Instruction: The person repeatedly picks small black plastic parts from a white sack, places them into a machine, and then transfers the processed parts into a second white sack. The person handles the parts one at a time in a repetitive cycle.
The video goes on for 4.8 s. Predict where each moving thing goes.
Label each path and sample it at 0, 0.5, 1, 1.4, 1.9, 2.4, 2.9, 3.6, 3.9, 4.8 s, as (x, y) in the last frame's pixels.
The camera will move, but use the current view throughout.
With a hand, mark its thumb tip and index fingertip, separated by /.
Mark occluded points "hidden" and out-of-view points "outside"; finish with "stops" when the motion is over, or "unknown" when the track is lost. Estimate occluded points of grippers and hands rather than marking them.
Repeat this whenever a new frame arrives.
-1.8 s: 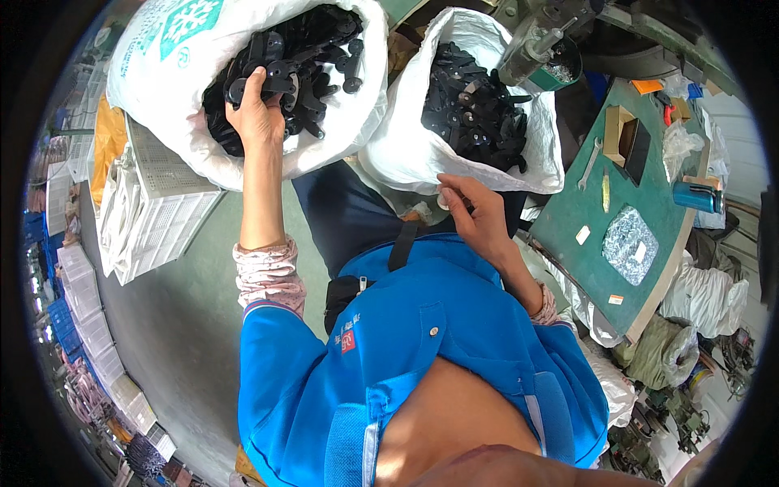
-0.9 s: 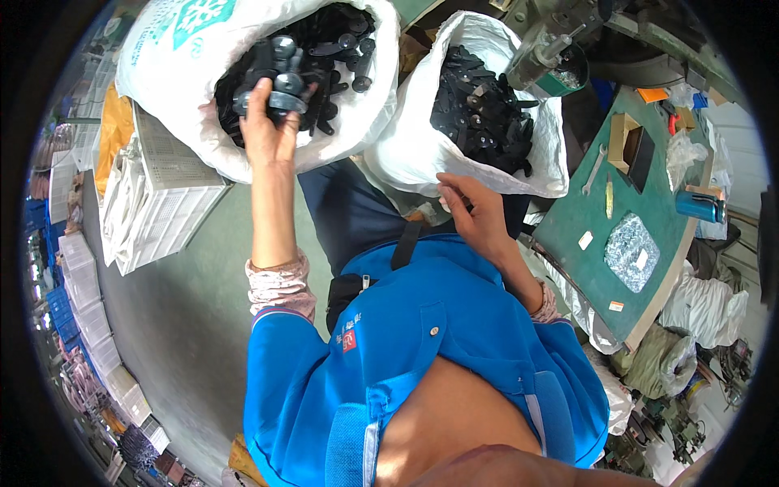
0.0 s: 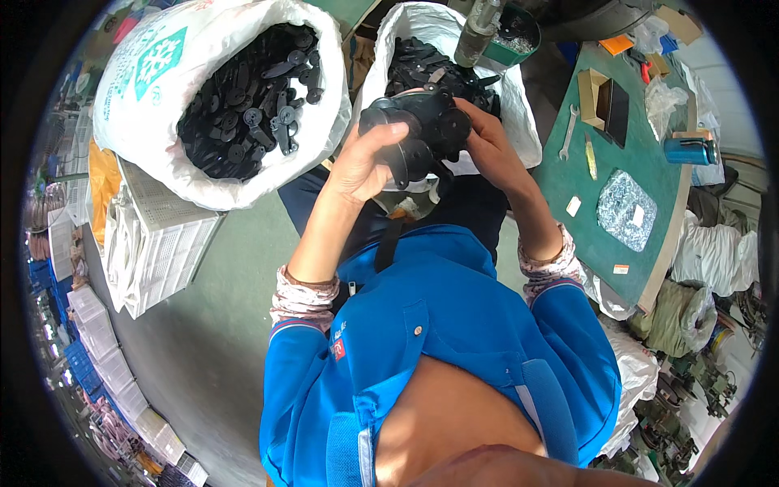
handful of black plastic parts: (414, 131) (406, 125) (416, 131) (404, 117) (402, 125) (425, 114) (421, 124) stops
black plastic part: (455, 128) (479, 119) (484, 141) (504, 41) (460, 11) hidden hidden hidden hidden hidden
black plastic part: hidden hidden hidden hidden hidden hidden hidden hidden (454, 107) (498, 44)
left hand: (402, 127)/(417, 102) (383, 110)/(408, 102) (392, 109)/(435, 107) (393, 107)/(415, 95) (397, 114)/(414, 106) (418, 113)/(429, 98) (430, 129)/(423, 108) (433, 124)/(423, 102) (430, 125)/(429, 103) (425, 111)/(426, 99)
right hand: (451, 120)/(432, 103) (486, 117)/(469, 102) (480, 164)/(466, 142) (536, 23)/(527, 2) outside (463, 101)/(448, 88) (449, 114)/(449, 110) (446, 130)/(448, 116) (461, 120)/(455, 113) (512, 17)/(502, 5)

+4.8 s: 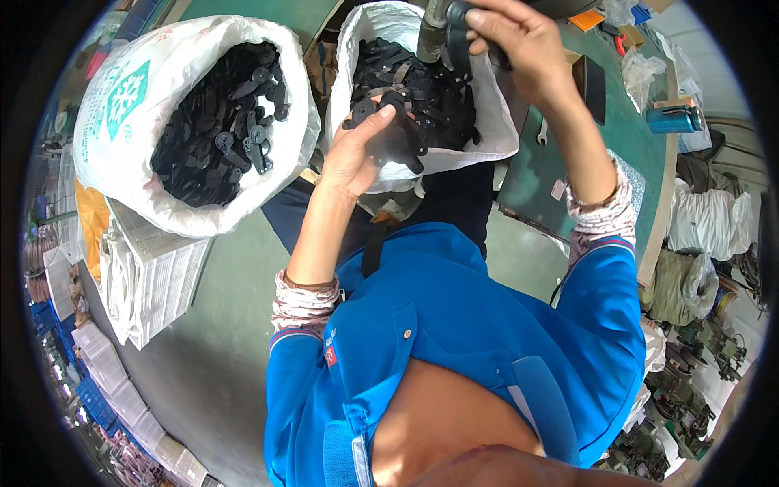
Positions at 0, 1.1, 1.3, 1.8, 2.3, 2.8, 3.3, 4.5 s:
handful of black plastic parts: (389, 129) (404, 123) (396, 125) (381, 112) (377, 115) (385, 120) (394, 133) (393, 129)
black plastic part: hidden (433, 82) (435, 74) (449, 50) (429, 16) hidden hidden hidden
black plastic part: hidden hidden hidden hidden hidden (439, 96) (430, 125) hidden
left hand: (392, 113)/(393, 100) (420, 128)/(409, 96) (412, 126)/(400, 97) (396, 108)/(388, 92) (384, 108)/(381, 99) (381, 93)/(394, 94) (388, 94)/(414, 102) (365, 90)/(421, 96)
right hand: (470, 4)/outside (444, 69)/(426, 84) (452, 69)/(434, 68) (469, 40)/(460, 32) outside (445, 78)/(424, 83) (436, 140)/(400, 132) (449, 98)/(437, 66)

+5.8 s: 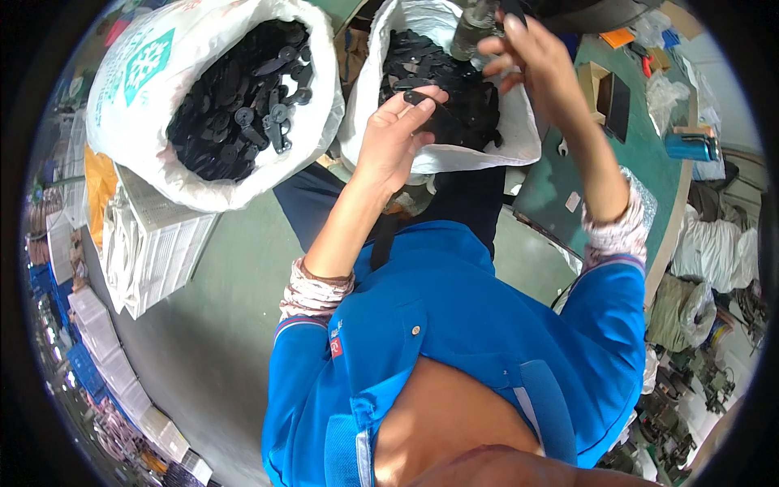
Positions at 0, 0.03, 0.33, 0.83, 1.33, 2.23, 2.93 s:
black plastic part: (417, 99) (415, 97) (438, 114) (423, 138) (440, 170) (417, 178) (429, 157)
handful of black plastic parts: hidden hidden hidden hidden hidden (234, 93) (213, 105)
left hand: (430, 104)/(437, 91) (429, 103)/(434, 90) (413, 102)/(418, 90) (252, 93)/(208, 68) (235, 88)/(211, 65) (235, 107)/(238, 82) (234, 102)/(215, 92)
right hand: (505, 35)/(487, 20) (499, 54)/(483, 36) (445, 139)/(435, 126) (430, 160)/(427, 128) (432, 177)/(424, 153) (420, 191)/(409, 165) (434, 163)/(420, 160)

